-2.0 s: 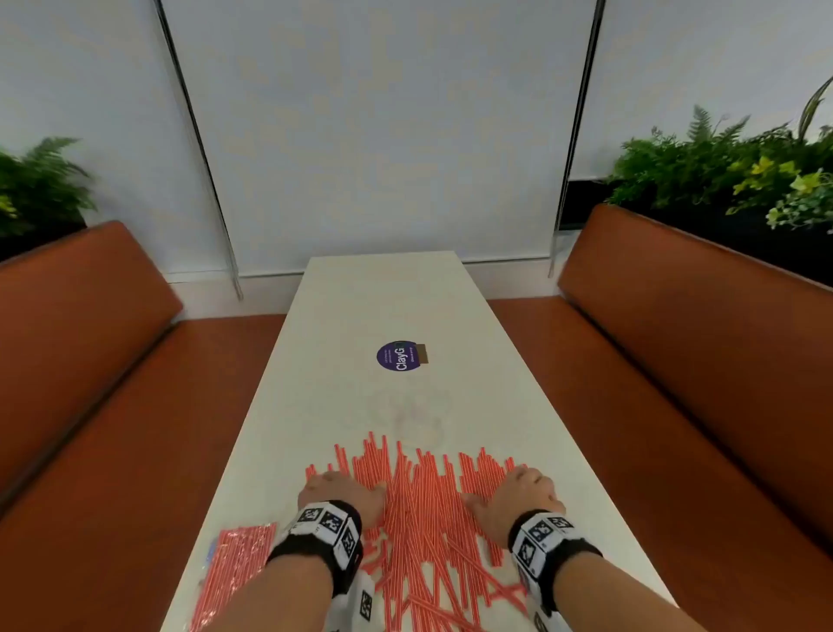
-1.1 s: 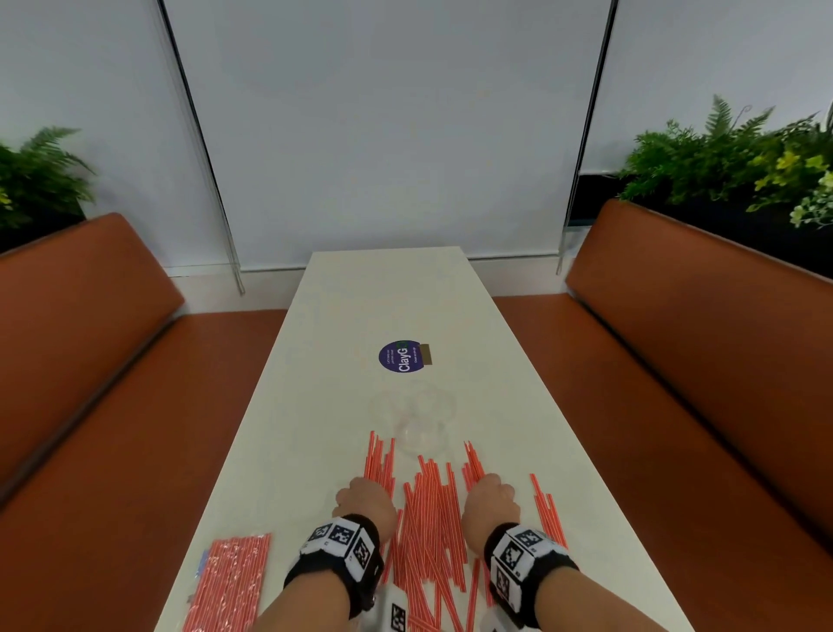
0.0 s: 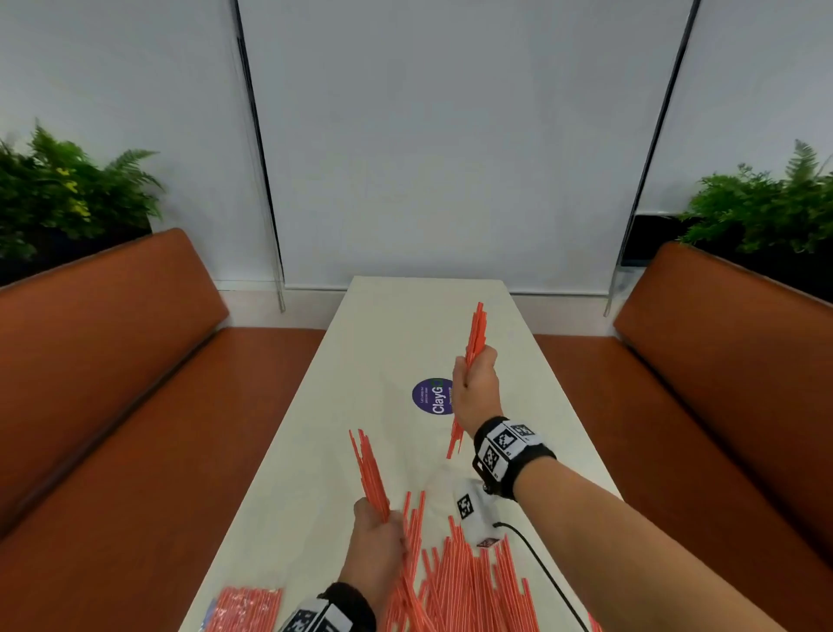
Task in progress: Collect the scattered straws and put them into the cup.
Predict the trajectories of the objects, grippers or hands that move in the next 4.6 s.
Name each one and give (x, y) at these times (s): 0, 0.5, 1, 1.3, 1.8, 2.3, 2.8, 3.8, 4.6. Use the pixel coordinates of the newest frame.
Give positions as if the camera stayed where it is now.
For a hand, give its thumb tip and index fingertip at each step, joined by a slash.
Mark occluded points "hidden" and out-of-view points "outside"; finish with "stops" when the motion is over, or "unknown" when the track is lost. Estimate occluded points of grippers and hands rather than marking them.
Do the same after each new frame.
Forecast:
bunch of red straws: (469, 378) (451, 463) (466, 444) (466, 444) hidden hidden hidden hidden hidden
bunch of red straws: (381, 511) (380, 437) (442, 360) (449, 397) (446, 439) hidden hidden hidden hidden
left hand: (393, 517)/(397, 509) (391, 427)/(391, 423) (450, 354)/(444, 340) (457, 399)/(455, 381) (461, 426)/(454, 399) (445, 443)/(401, 410) outside outside (433, 585)/(411, 575)
right hand: (460, 359)/(467, 363) (454, 411)/(455, 402) (468, 457)/(483, 400) (437, 465)/(481, 395) (438, 485)/(450, 421) (461, 503)/(501, 436) outside outside outside/(504, 602)

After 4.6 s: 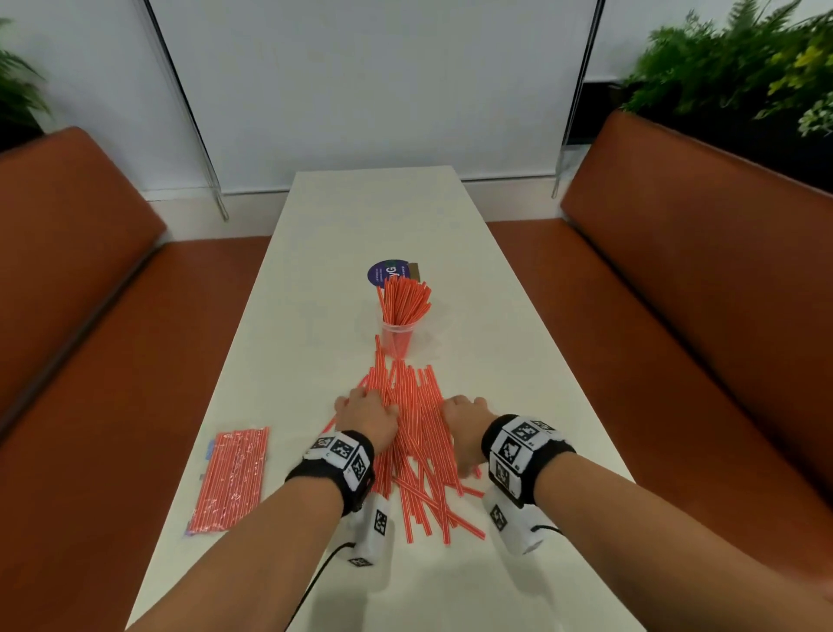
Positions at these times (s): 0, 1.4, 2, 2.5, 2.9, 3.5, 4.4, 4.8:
bunch of red straws: (433, 424) (425, 405) (434, 347) (414, 225) (420, 225) (402, 288) hidden hidden
bunch of red straws: (381, 417) (383, 403) (357, 377) (343, 350) (342, 331) (347, 327) (372, 225) (392, 249)
left hand: (393, 403)/(376, 404) (395, 401)/(373, 400) (365, 388)/(369, 372) (350, 352)/(353, 342) (348, 328)/(351, 323) (355, 328)/(359, 322) (382, 225)/(383, 217) (398, 253)/(397, 247)
right hand: (457, 464)/(450, 406) (422, 418)/(437, 404) (420, 348)/(416, 349) (400, 224)/(401, 218) (405, 215)/(409, 217) (400, 249)/(403, 245) (392, 334)/(431, 270) (386, 332)/(429, 275)

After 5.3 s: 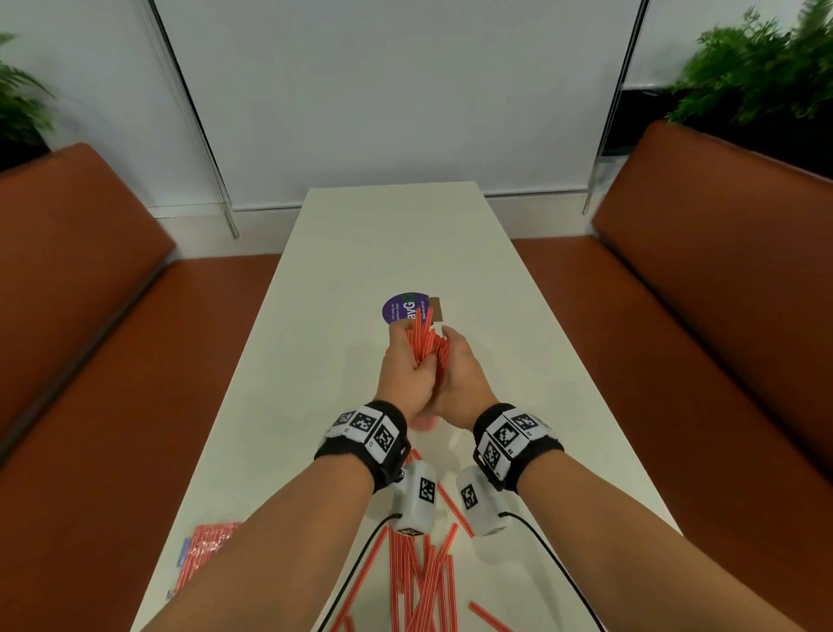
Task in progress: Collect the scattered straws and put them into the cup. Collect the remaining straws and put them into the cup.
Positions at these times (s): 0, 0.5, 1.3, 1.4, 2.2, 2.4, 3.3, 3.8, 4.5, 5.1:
bunch of red straws: (422, 573) (422, 573) (422, 573) (422, 573) (422, 573) (422, 573) (422, 573) (430, 587) (429, 566) (423, 555)
single red straw: hidden hidden hidden hidden (447, 356) (447, 356) (455, 374) (457, 496) hidden hidden
left hand: (427, 352)/(422, 322) (441, 338)/(425, 299) (408, 333)/(426, 350) (403, 333)/(418, 334) (366, 330)/(401, 340) (370, 332)/(397, 337) (363, 462)/(361, 459) outside/(381, 536) outside/(397, 572) (396, 507)/(449, 465)
right hand: (411, 386)/(427, 335) (401, 416)/(428, 355) (401, 426)/(405, 331) (401, 423)/(399, 334) (391, 367)/(373, 338) (382, 370)/(372, 334) (465, 387)/(461, 386) (491, 525)/(483, 527) outside/(480, 570) outside/(468, 571)

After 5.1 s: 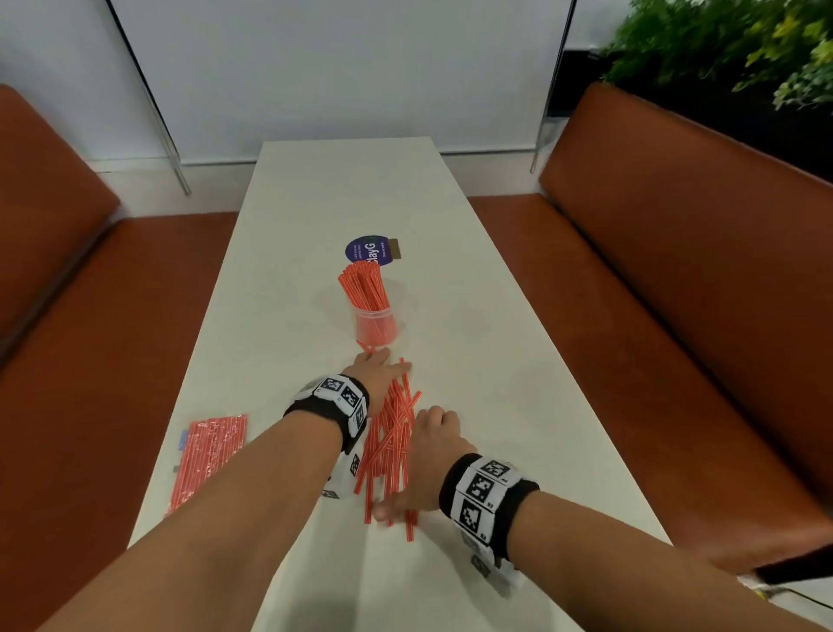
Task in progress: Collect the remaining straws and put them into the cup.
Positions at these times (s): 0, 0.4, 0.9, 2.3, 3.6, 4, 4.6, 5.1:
bunch of red straws: (391, 443) (387, 431) (403, 444) (415, 448) (393, 418) (392, 419) (393, 417) (430, 348)
left hand: (366, 394)/(409, 363) (368, 407)/(385, 393) (367, 472)/(410, 400) (383, 469)/(398, 388) (381, 427)/(376, 403) (362, 426)/(367, 400) (350, 423)/(347, 385) (365, 393)/(332, 363)
right hand: (372, 512)/(425, 433) (396, 459)/(416, 442) (444, 461)/(446, 439) (423, 507)/(455, 427) (414, 413)/(412, 407) (412, 413)/(414, 403) (407, 411)/(413, 401) (421, 345)/(422, 342)

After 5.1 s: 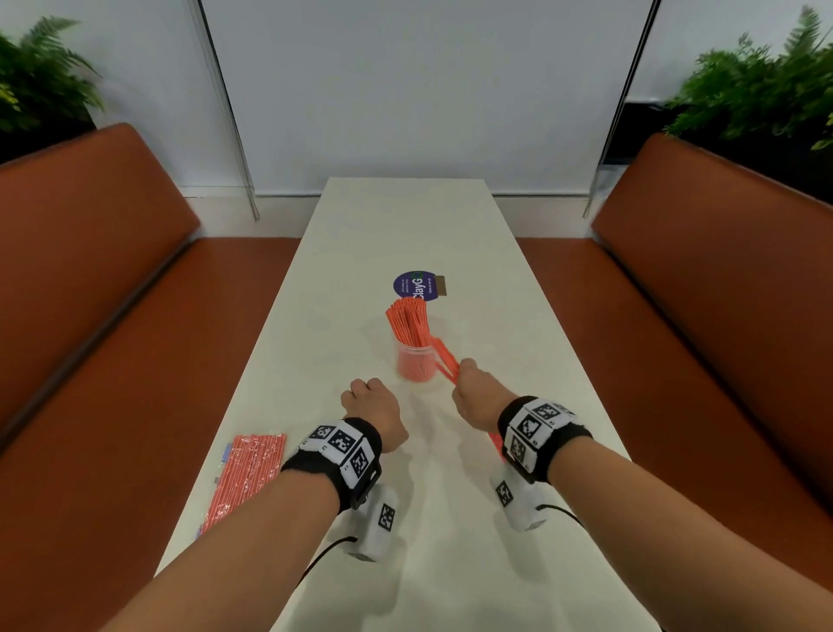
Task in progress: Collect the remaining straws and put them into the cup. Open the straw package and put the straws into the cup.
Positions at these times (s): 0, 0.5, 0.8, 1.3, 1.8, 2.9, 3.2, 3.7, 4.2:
bunch of red straws: (469, 391) (465, 259) (441, 266) (424, 312) hidden hidden hidden hidden hidden
clear plastic straw package: (245, 478) (245, 478) (245, 478) (245, 478) (245, 478) (245, 478) (245, 478) (275, 443) (315, 450)
bundle of red straws: (245, 478) (245, 478) (245, 478) (245, 478) (245, 478) (245, 478) (245, 478) (278, 440) (317, 448)
left hand: (399, 428)/(371, 394) (445, 359)/(383, 315) (448, 344)/(397, 306) (452, 340)/(415, 314) (430, 331)/(420, 328) (442, 372)/(416, 335) (416, 382)/(368, 334) (278, 470)/(236, 459) (295, 490)/(292, 485)
right hand: (460, 386)/(461, 383) (462, 242)/(457, 246) (434, 255)/(434, 259) (413, 281)/(423, 285) (393, 320)/(395, 291) (398, 329)/(393, 304) (388, 326)/(391, 307) (309, 456)/(316, 442) (318, 476)/(333, 465)

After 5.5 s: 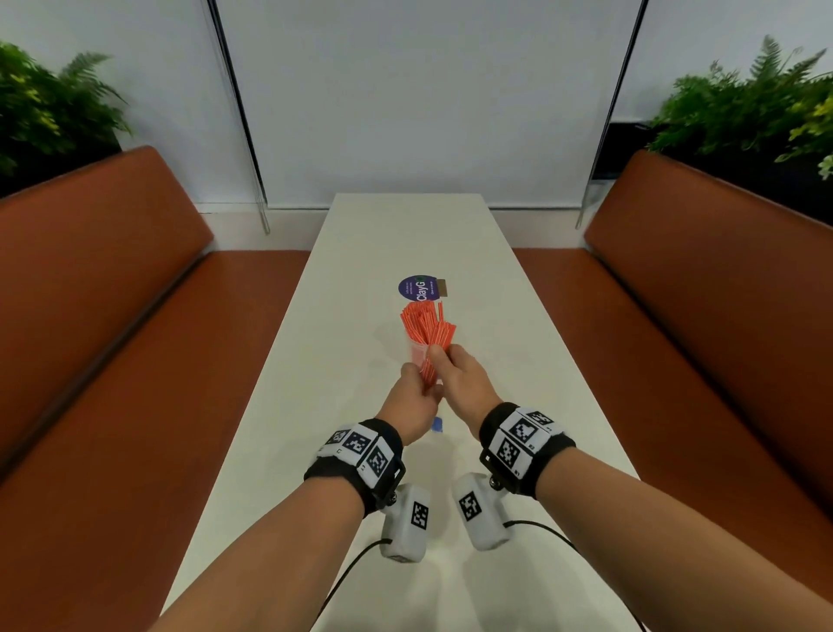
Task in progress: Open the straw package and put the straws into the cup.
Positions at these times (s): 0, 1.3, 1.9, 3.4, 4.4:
clear plastic straw package: (433, 388) (413, 442) stops
bundle of red straws: (433, 361) (506, 326) (476, 281) (417, 327) (426, 337)
left hand: (441, 382)/(434, 378) (403, 409)/(401, 366) (446, 354)/(395, 290) (444, 360)/(427, 314) (441, 358)/(423, 324)
right hand: (432, 345)/(428, 357) (507, 293)/(504, 301) (472, 253)/(469, 259) (408, 322)/(399, 305) (421, 321)/(420, 294)

